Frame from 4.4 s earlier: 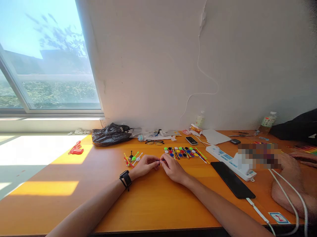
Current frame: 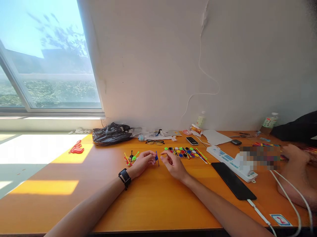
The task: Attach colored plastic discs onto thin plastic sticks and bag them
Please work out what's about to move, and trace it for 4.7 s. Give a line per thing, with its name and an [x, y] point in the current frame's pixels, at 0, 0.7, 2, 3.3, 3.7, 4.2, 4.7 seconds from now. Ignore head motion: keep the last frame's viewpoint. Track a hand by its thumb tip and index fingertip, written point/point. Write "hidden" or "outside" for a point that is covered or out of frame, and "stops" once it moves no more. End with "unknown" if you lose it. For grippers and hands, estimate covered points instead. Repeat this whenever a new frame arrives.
right hand: [161, 158]/[161, 157] [160, 160]/[165, 169] [159, 163]/[158, 151] [159, 161]/[158, 164] [158, 167]/[163, 173] [158, 170]/[162, 175] [158, 170]/[163, 175]

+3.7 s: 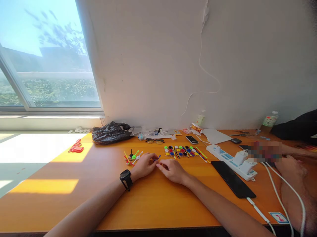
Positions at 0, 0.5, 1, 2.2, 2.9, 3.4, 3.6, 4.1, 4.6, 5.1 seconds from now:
green disc on stick: [134, 157] [134, 157] [134, 157] hidden [148, 161] stops
white disc on stick: [138, 157] hidden hidden hidden [150, 164] stops
clear plastic bag: [139, 131] [139, 131] [139, 131] [139, 131] [139, 131] [139, 131] [139, 131] [145, 122] [159, 130] [155, 130]
right hand: [158, 165]/[163, 172] [158, 169]/[162, 173] [158, 169]/[163, 173] [159, 169]/[155, 162] [159, 171]/[152, 163] [159, 172]/[152, 165] [159, 172]/[152, 165] [159, 172]/[154, 166] [162, 121]/[164, 124] [160, 116]/[158, 122]

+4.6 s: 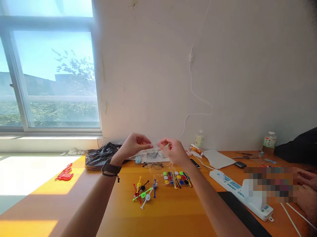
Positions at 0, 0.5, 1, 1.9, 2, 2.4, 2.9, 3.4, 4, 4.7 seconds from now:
clear plastic bag: [155, 154] [152, 154] [146, 146] [158, 157] [160, 158] [157, 157] [153, 156] [159, 150] [160, 149] [158, 156]
left hand: [153, 146]/[150, 147] [149, 145]/[143, 147] [139, 139]/[137, 144] [156, 169]/[167, 156] [161, 163]/[164, 164] [155, 157]/[152, 162] [152, 147]/[153, 153] [162, 167]/[159, 134] [161, 164]/[159, 135] [159, 175]/[166, 148]
right hand: [158, 145]/[160, 147] [156, 139]/[154, 145] [157, 151]/[157, 150] [160, 148]/[158, 148] [163, 144]/[159, 144] [165, 149]/[160, 136] [164, 150]/[160, 133] [164, 145]/[162, 130] [164, 145]/[164, 129] [159, 158]/[156, 136]

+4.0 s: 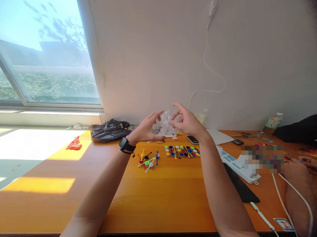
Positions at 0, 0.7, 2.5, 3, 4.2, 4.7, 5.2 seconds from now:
blue plastic disc: [158, 156] [158, 156] [161, 144] [173, 113] [166, 120] [162, 125] [152, 124]
blue plastic stick: [157, 159] [157, 159] [161, 149] [173, 114] [165, 122] [160, 126] [152, 125]
clear plastic bag: [165, 124] [163, 131] hidden [147, 125] [164, 126] [162, 122] [160, 119]
left hand: [165, 138]/[165, 111] [164, 148]/[172, 124] unknown
right hand: [170, 121]/[171, 105] [165, 133]/[162, 112] [162, 151]/[161, 147] [172, 117]/[170, 112] [170, 117]/[167, 118] [164, 118]/[162, 119] [172, 108]/[169, 109]

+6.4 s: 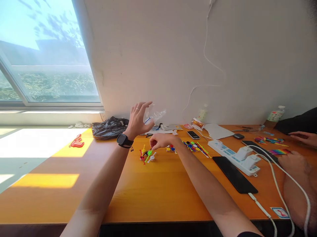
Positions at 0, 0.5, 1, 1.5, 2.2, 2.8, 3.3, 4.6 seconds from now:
blue plastic stick: [147, 120] [146, 120] [153, 124] hidden hidden hidden hidden hidden
green disc on stick: [150, 153] [163, 131] [156, 116] [148, 116] [138, 117] [140, 119] [143, 119] hidden
yellow disc on stick: [144, 151] [144, 151] [144, 151] [144, 151] [144, 151] hidden hidden [151, 121]
clear plastic bag: [156, 116] [154, 114] [157, 117] [157, 119] [147, 112] [150, 114] [153, 114] [156, 117]
left hand: [152, 121]/[153, 103] [151, 119]/[150, 101] [159, 124]/[159, 105] [162, 126]/[163, 106] [151, 115]/[143, 97] [152, 117]/[148, 100] [154, 118]/[151, 101] [160, 123]/[158, 102]
right hand: [153, 152]/[154, 150] [172, 127]/[170, 126] [164, 114]/[158, 116] [165, 119]/[161, 126] [154, 126]/[154, 128] [143, 158]/[143, 155] unknown

